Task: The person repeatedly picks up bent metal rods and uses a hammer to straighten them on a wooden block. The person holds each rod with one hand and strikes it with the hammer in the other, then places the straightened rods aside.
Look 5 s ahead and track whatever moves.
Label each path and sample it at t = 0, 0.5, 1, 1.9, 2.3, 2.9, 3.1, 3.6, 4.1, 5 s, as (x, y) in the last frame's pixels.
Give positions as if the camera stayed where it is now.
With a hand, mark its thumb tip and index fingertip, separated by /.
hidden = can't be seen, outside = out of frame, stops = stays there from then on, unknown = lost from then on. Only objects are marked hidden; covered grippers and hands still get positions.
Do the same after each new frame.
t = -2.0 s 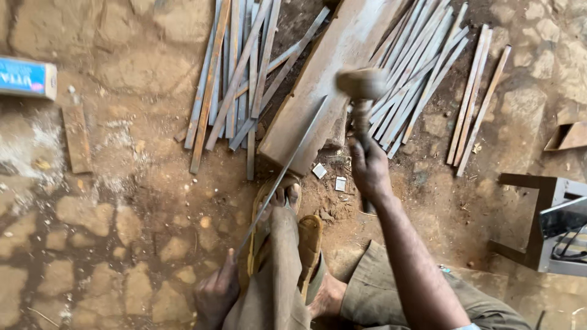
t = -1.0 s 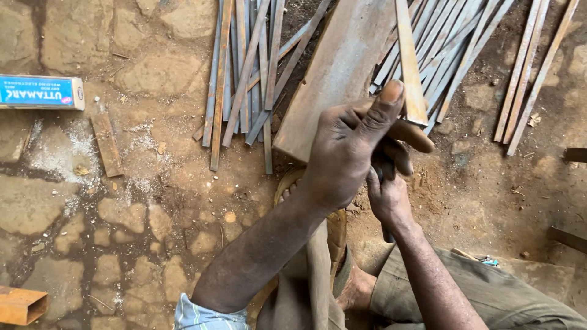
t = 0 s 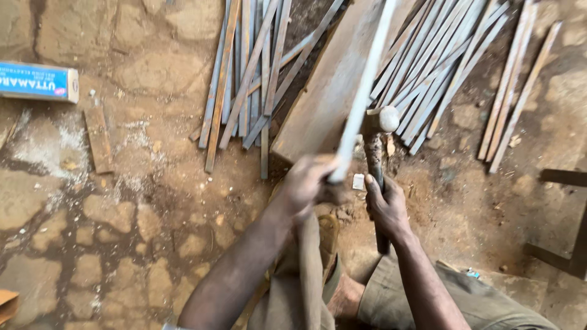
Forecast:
short sledge hammer: (374, 151) (445, 73) (417, 50) (387, 115) (384, 102) (381, 99) (393, 136) (366, 97) (372, 140) (343, 195)
flat metal strip: (365, 87) (346, 89) (345, 98) (383, 84) (408, 75) (400, 79) (343, 103) (306, 145) (297, 124) (343, 119)
left hand: (333, 160)/(350, 169) (304, 166)/(301, 195) (297, 177)/(308, 190) (362, 145)/(383, 153) (389, 118)/(424, 120) (380, 130)/(389, 145) (302, 173)/(308, 181) (268, 217)/(265, 235) (274, 210)/(277, 210) (294, 209)/(300, 203)
right hand: (369, 179)/(368, 190) (423, 125)/(411, 136) (401, 83)/(396, 95) (376, 147)/(370, 146) (375, 158)/(372, 151) (362, 164)/(366, 158) (382, 162)/(382, 172) (364, 131)/(365, 144) (368, 167)/(365, 180) (343, 221)/(349, 220)

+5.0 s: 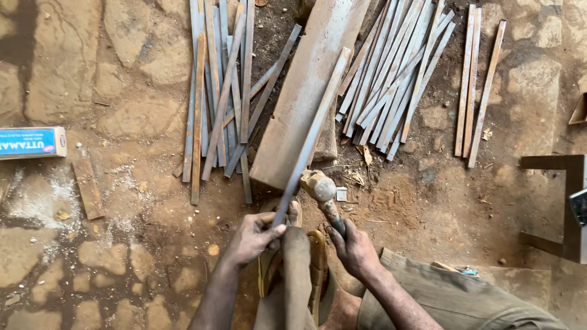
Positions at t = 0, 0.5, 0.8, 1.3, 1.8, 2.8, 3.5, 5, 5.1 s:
short sledge hammer: (328, 206) (335, 222) (334, 218) (345, 230) (346, 227) (363, 109) (350, 102) (338, 117) (336, 116)
flat metal strip: (314, 136) (339, 96) (357, 81) (347, 84) (341, 84) (301, 122) (295, 137) (324, 88) (321, 86)
left hand: (282, 227)/(287, 220) (328, 170)/(342, 189) (350, 134)/(380, 137) (342, 134)/(370, 136) (336, 130)/(363, 124) (275, 194)/(282, 215) (269, 211)/(274, 230) (317, 137)/(341, 125) (316, 134)/(341, 136)
right hand: (331, 231)/(338, 230) (334, 231)/(336, 224) (333, 232)/(339, 232) (336, 232)/(341, 226) (335, 227)/(341, 222) (359, 148)/(358, 157) (350, 135)/(348, 145) (347, 177)/(340, 178) (347, 180)/(341, 178)

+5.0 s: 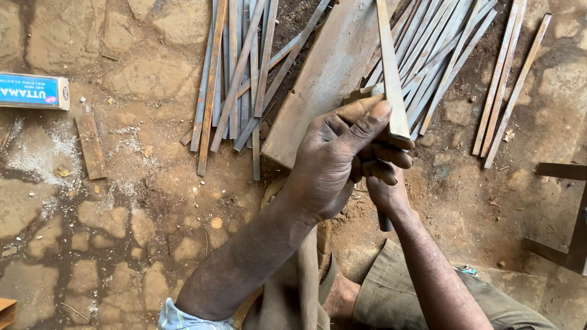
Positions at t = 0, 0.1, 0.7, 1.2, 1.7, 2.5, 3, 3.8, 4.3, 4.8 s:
short sledge hammer: (369, 99) (367, 97) (368, 106) (373, 131) (378, 58) (387, 85) (384, 96) (368, 86) (369, 104) (368, 135)
flat metal strip: (389, 60) (385, 57) (384, 61) (348, 43) (346, 63) (375, 61) (324, 92) (311, 139) (301, 156) (340, 102)
left hand: (373, 115)/(398, 105) (372, 112)/(396, 117) (367, 117)/(411, 109) (324, 117)/(328, 93) (318, 125)/(320, 102) (360, 102)/(386, 88) (294, 170)/(302, 191) (275, 213)/(274, 206) (259, 234)/(260, 257) (306, 169)/(329, 167)
right hand: (370, 164)/(363, 164) (370, 166)/(363, 164) (385, 156)/(372, 141) (369, 157)/(384, 130) (370, 90)/(390, 59) (380, 128)/(374, 117) (379, 126)/(395, 96) (368, 116)/(381, 84) (368, 125)/(384, 92) (362, 159)/(378, 133)

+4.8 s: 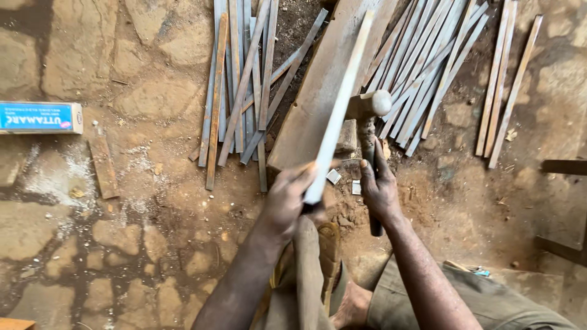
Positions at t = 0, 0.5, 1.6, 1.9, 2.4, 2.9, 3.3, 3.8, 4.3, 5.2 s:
short sledge hammer: (368, 139) (362, 105) (394, 82) (380, 69) (380, 116) (373, 94) (373, 99) (377, 91) (382, 108) (383, 81)
flat metal strip: (339, 108) (387, 71) (334, 91) (332, 102) (359, 92) (386, 75) (375, 75) (365, 72) (361, 64) (344, 60)
left hand: (310, 172)/(332, 170) (378, 115)/(406, 112) (303, 175)/(306, 198) (301, 175)/(304, 197) (338, 163)/(357, 172) (374, 115)/(405, 130) (367, 118)/(390, 138) (359, 111)/(378, 135) (352, 115)/(355, 126) (316, 119)/(313, 129)
right hand: (363, 162)/(378, 136) (366, 169)/(363, 167) (390, 119)/(407, 87) (375, 102)/(390, 72) (375, 141)/(390, 115) (378, 143)/(370, 147) (386, 164)/(384, 161) (389, 133)/(379, 135) (376, 137)/(391, 113) (378, 106)/(394, 77)

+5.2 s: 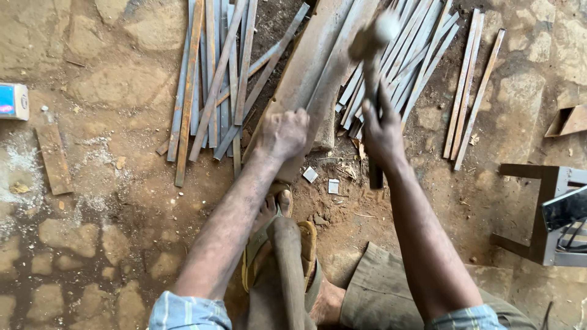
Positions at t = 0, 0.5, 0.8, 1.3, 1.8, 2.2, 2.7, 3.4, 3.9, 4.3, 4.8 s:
short sledge hammer: (371, 78) (360, 87) (371, 88) (372, 92) (379, 115) (347, 119) (350, 107) (355, 137) (354, 134) (347, 105) (355, 102)
flat metal strip: (331, 53) (379, 87) (392, 83) (385, 73) (334, 100) (293, 135) (283, 161) (294, 77) (339, 82) (399, 82) (388, 82)
left hand: (300, 115)/(297, 125) (359, 133)/(378, 165) (378, 121)/(391, 161) (376, 111)/(398, 135) (297, 184)/(312, 185) (251, 228)/(258, 235) (241, 249)/(248, 257) (309, 82)/(305, 81) (323, 141)/(330, 130) (387, 124)/(402, 101) (379, 125)/(392, 102)
right hand: (365, 104)/(383, 74) (373, 134)/(374, 121) (377, 133)/(368, 136) (397, 156)/(392, 161) (376, 141)/(391, 111) (347, 150)/(361, 114) (350, 143)/(364, 112) (352, 163)/(369, 133) (349, 165)/(366, 137) (347, 167)/(350, 156) (365, 143)/(356, 137)

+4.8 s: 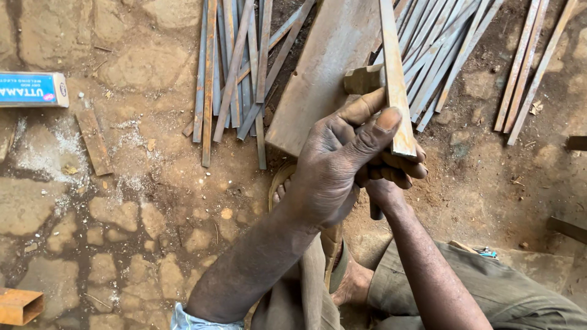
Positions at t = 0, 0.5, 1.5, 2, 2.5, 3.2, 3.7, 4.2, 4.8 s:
short sledge hammer: (369, 90) (363, 97) (394, 53) (388, 55) (380, 82) (387, 87) (394, 81) (395, 50) (374, 73)
flat metal strip: (393, 73) (373, 70) (338, 87) (332, 83) (388, 71) (398, 64) (394, 69) (338, 75) (311, 131)
left hand: (380, 121)/(401, 94) (352, 117)/(404, 94) (301, 172)/(303, 186) (299, 174)/(302, 183) (370, 118)/(401, 137) (388, 110)/(424, 107) (374, 126)/(410, 123) (304, 166)/(314, 187) (281, 213)/(288, 231)
right hand: (380, 134)/(370, 127) (401, 147)/(408, 142) (386, 85)/(409, 47) (379, 99)/(397, 65) (384, 128)/(383, 116) (397, 141)/(410, 122) (388, 122)/(393, 103) (386, 91)/(405, 55) (374, 112)/(388, 75)

